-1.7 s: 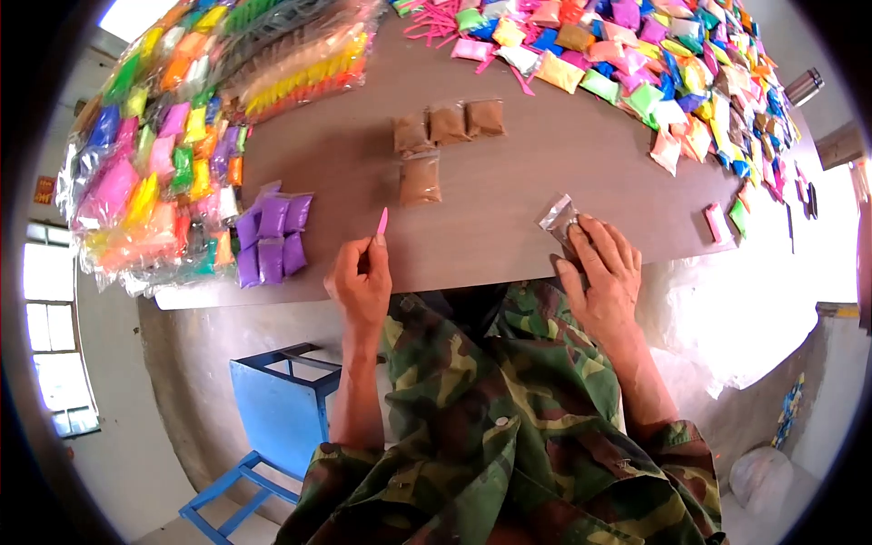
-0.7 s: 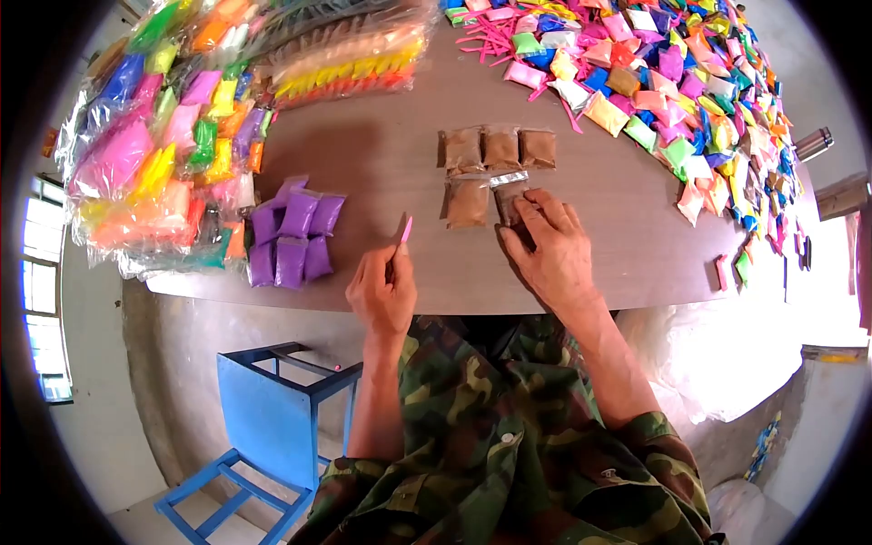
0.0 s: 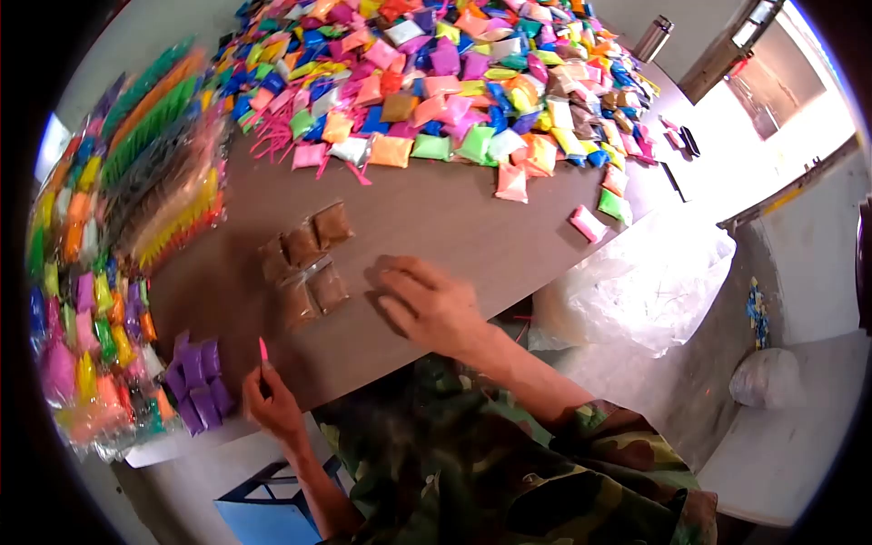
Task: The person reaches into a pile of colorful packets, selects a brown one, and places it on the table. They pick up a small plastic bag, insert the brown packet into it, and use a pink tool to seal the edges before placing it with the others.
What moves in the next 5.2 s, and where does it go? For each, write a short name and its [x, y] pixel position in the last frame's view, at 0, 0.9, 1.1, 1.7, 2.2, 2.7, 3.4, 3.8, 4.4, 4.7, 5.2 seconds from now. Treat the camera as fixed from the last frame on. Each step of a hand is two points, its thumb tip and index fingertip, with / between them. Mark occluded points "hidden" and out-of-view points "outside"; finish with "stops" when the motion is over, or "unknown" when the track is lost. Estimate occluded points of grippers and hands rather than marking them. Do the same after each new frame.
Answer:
pink plastic knife tool: [263, 356] [264, 353] [265, 354] [263, 353] [292, 332] stops
brown packet in clear bag: hidden [594, 126] [601, 140] [431, 290] [398, 330] [411, 323] [404, 321] [406, 333] [408, 333] [396, 321] [387, 299]
left hand: [263, 365]/[262, 367] [264, 358]/[264, 363] [264, 359]/[264, 363] [266, 365]/[258, 363] [393, 341]/[375, 322] [399, 338]/[390, 324] [391, 324]/[388, 317] [394, 325]/[390, 318] [389, 324]/[390, 320] [384, 321]/[387, 320] [387, 318]/[386, 327]
right hand: [385, 304]/[382, 275] [599, 134]/[604, 127] [609, 150]/[606, 147] [442, 287]/[435, 277] [411, 325]/[398, 311] [410, 324]/[407, 303] [411, 318]/[404, 308] [412, 316]/[405, 312] [408, 326]/[406, 315] [406, 325]/[413, 311] [404, 316]/[413, 309]

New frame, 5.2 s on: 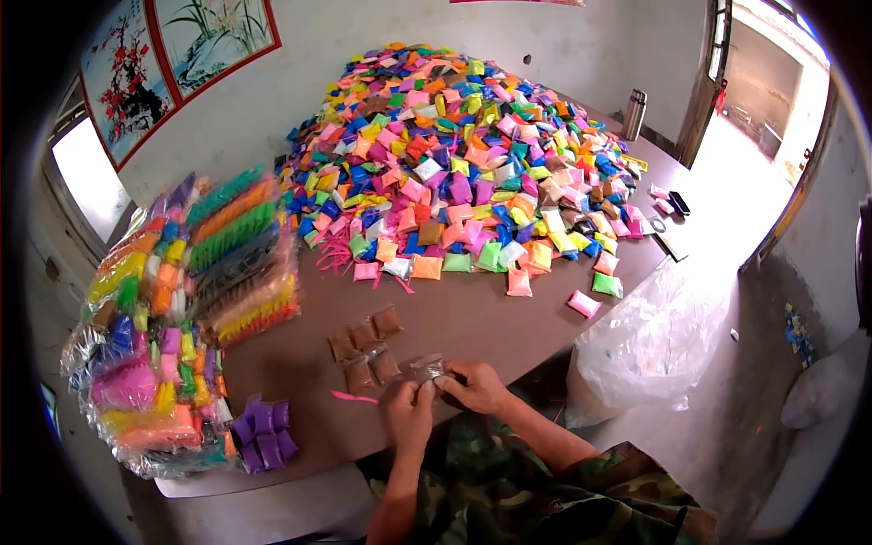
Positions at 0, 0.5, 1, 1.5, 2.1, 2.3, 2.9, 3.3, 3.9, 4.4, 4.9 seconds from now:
brown packet in clear bag: [428, 371] [431, 366] [430, 371] [436, 375] [441, 384] [442, 384] [441, 388] [436, 379] [439, 372] [434, 369] [438, 378]

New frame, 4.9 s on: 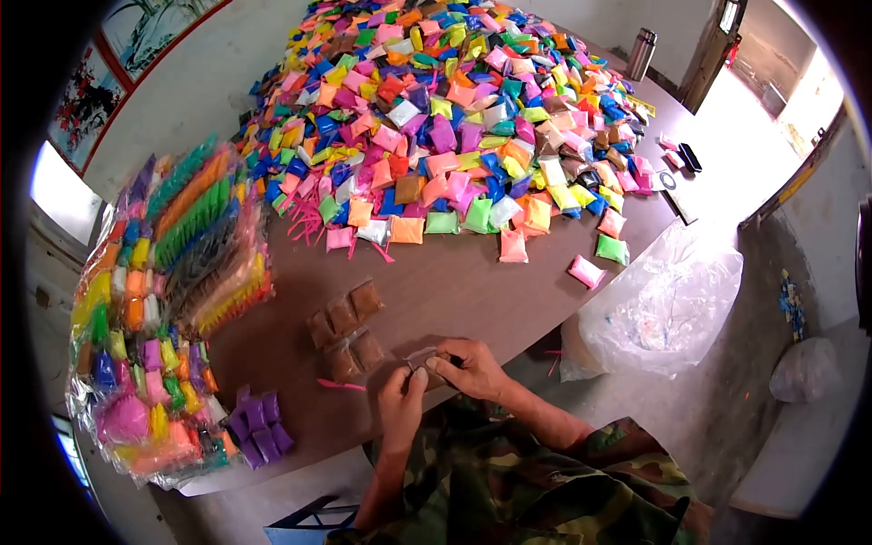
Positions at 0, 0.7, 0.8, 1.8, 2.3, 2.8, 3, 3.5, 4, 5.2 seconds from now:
left hand: [423, 372]/[420, 379] [420, 374]/[421, 374] [417, 373]/[418, 373] [414, 367]/[417, 361] [421, 372]/[420, 365] stops

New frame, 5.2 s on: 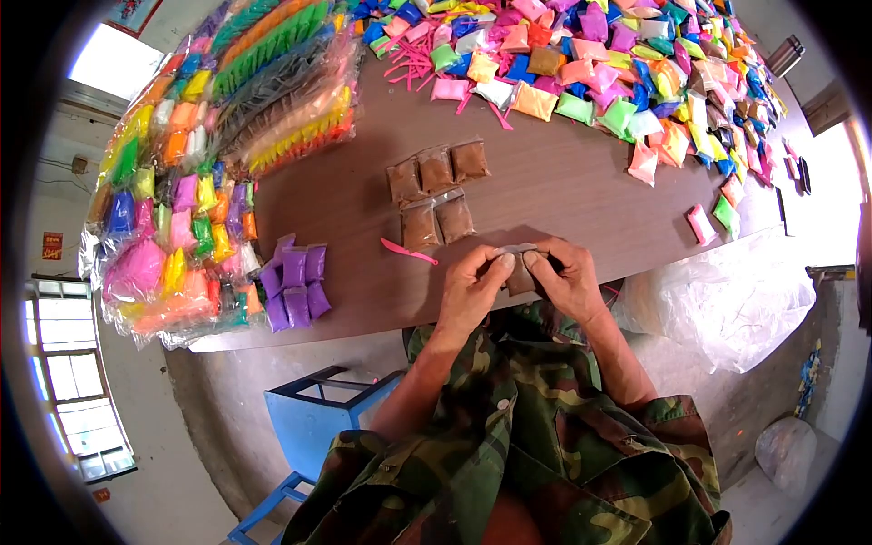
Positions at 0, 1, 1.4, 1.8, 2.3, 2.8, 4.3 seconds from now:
brown packet in clear bag: [518, 268] [512, 246] [510, 243] [516, 242] [522, 245] [523, 258] [519, 269]

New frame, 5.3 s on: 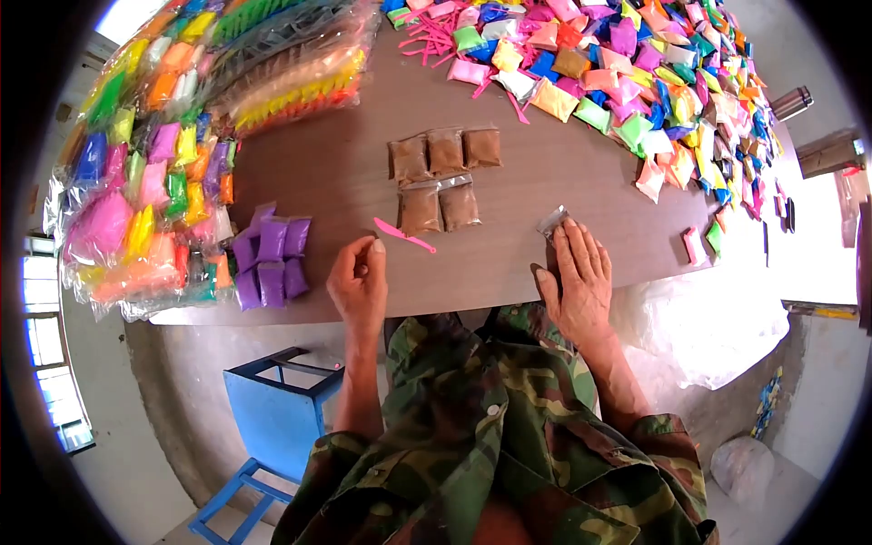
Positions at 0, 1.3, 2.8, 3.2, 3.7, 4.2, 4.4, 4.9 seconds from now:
pink plastic knife tool: [403, 236] [375, 256] [553, 236] [551, 259] [551, 264] [559, 266] [549, 233] [535, 245]
brown packet in clear bag: [556, 229] [552, 258] [554, 261] [555, 253] [557, 251] [558, 252] [558, 256] [567, 246]
left hand: [377, 244]/[371, 240] [384, 284]/[373, 274] [550, 235]/[542, 235] [550, 260]/[538, 259] [545, 267]/[536, 269] [554, 265]/[544, 267] [547, 236]/[537, 239] [531, 252]/[522, 253]
right hand: [542, 271]/[560, 231] [547, 290]/[561, 252] [552, 288]/[566, 264] [561, 288]/[569, 273] [558, 285]/[566, 277] [567, 287]/[568, 279] [564, 285]/[568, 278] [561, 277]/[574, 265]

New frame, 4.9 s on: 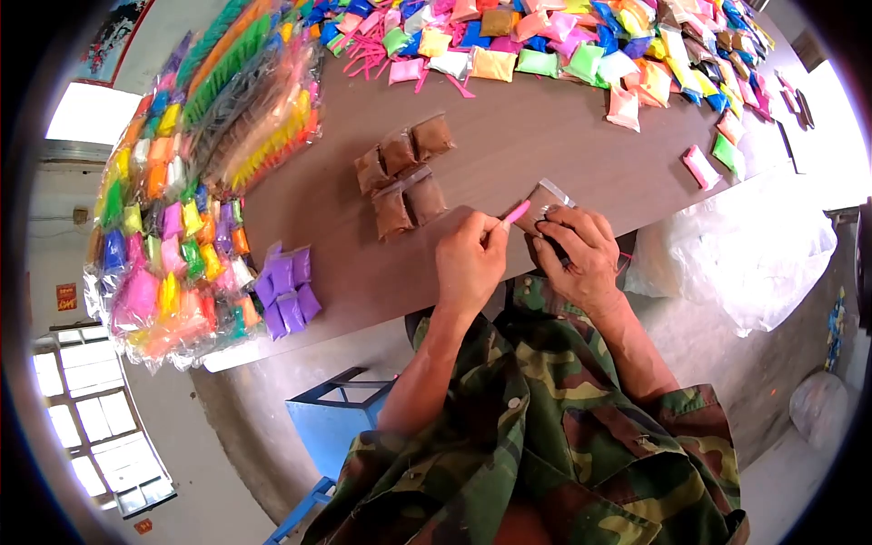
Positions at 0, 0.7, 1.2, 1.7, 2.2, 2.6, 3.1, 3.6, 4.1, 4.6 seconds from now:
pink plastic knife tool: [512, 215] [524, 225] [399, 265] [351, 262] stops
brown packet in clear bag: [544, 207] [542, 208] [541, 208] [530, 198] [419, 197] stops
brown packet in clear bag: hidden hidden hidden hidden hidden hidden hidden [716, 64] [701, 51] [704, 57]
left hand: [505, 223]/[496, 227] [512, 233]/[502, 238] [396, 282]/[393, 287] [352, 275]/[351, 281] [351, 276]/[349, 282] [350, 276]/[350, 280] stops
right hand: [541, 241]/[547, 224] [541, 241]/[545, 227] [548, 246]/[545, 218] [537, 227]/[534, 215] [429, 217]/[417, 210] [427, 214]/[417, 206] [487, 220]/[482, 205] [685, 134]/[686, 125] [695, 66]/[692, 44] [721, 63]/[722, 57]

